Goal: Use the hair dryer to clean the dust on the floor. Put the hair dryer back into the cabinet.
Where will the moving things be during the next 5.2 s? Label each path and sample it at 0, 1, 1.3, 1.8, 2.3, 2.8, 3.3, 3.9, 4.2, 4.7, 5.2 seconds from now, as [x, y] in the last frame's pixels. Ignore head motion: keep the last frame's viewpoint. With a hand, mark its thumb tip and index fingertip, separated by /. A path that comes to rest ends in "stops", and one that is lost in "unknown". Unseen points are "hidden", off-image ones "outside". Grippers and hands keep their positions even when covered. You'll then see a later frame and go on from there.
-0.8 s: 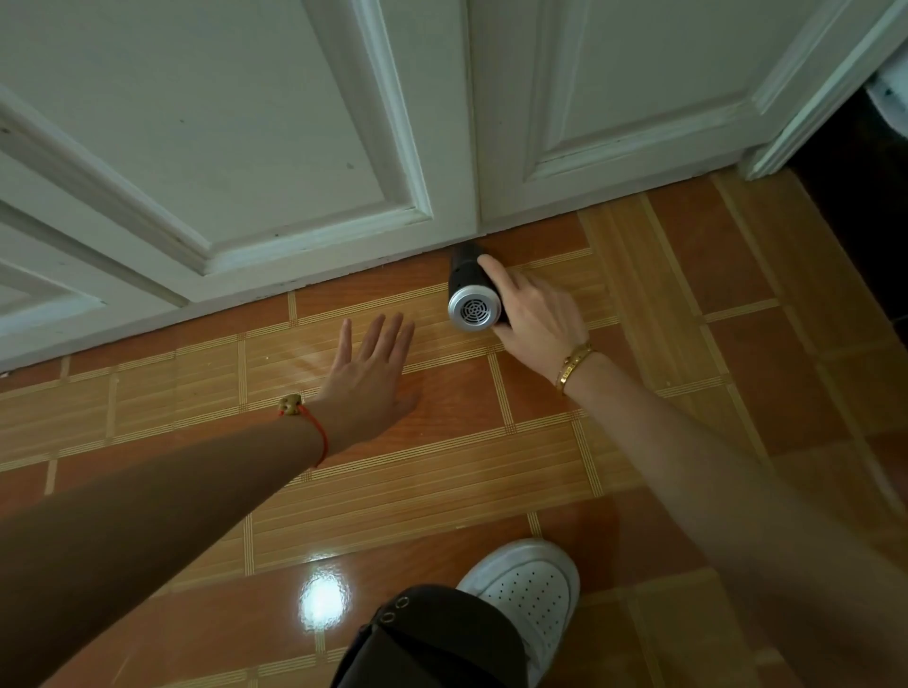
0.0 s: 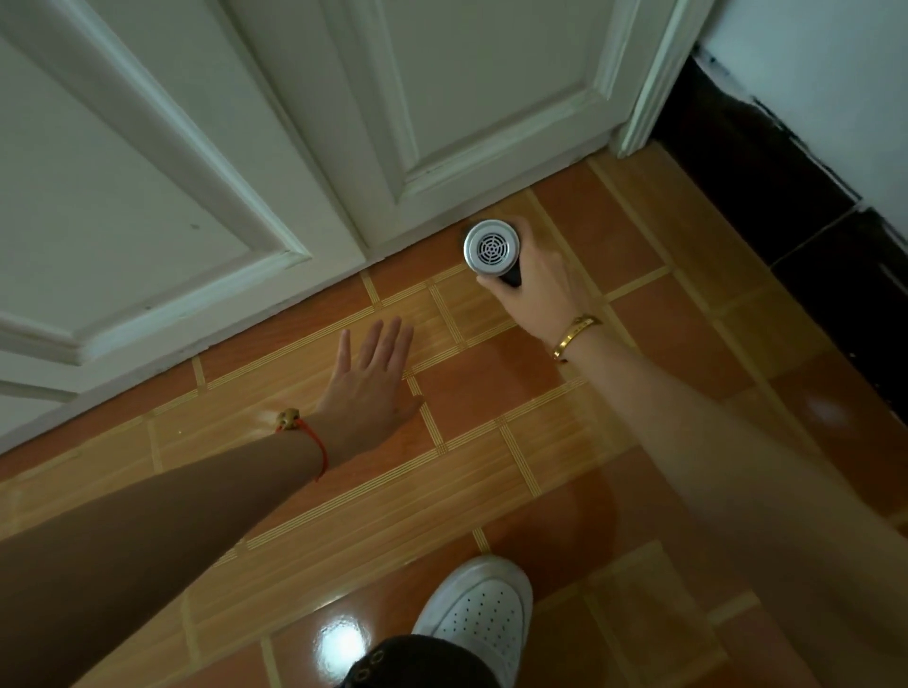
black handheld hair dryer: [492, 252] [537, 223] [563, 206] [565, 196] [556, 248] [609, 308] [663, 358] [735, 383] [732, 387] [708, 367] [859, 312]
left hand: [427, 392]/[407, 320] [474, 399]/[454, 322] [473, 400]/[453, 323] [471, 400]/[453, 324] [472, 399]/[454, 323] [492, 386]/[456, 318] [555, 358]/[553, 379] [655, 344]/[632, 350] [653, 342]/[628, 351] [637, 326]/[617, 342] [747, 257]/[714, 281]
right hand: [479, 272]/[501, 225] [515, 244]/[543, 209] [540, 226]/[574, 191] [541, 218]/[579, 183] [531, 273]/[561, 235] [582, 332]/[616, 289] [645, 371]/[645, 398] [732, 381]/[707, 424] [736, 385]/[705, 424] [720, 366]/[677, 397] [877, 317]/[806, 362]

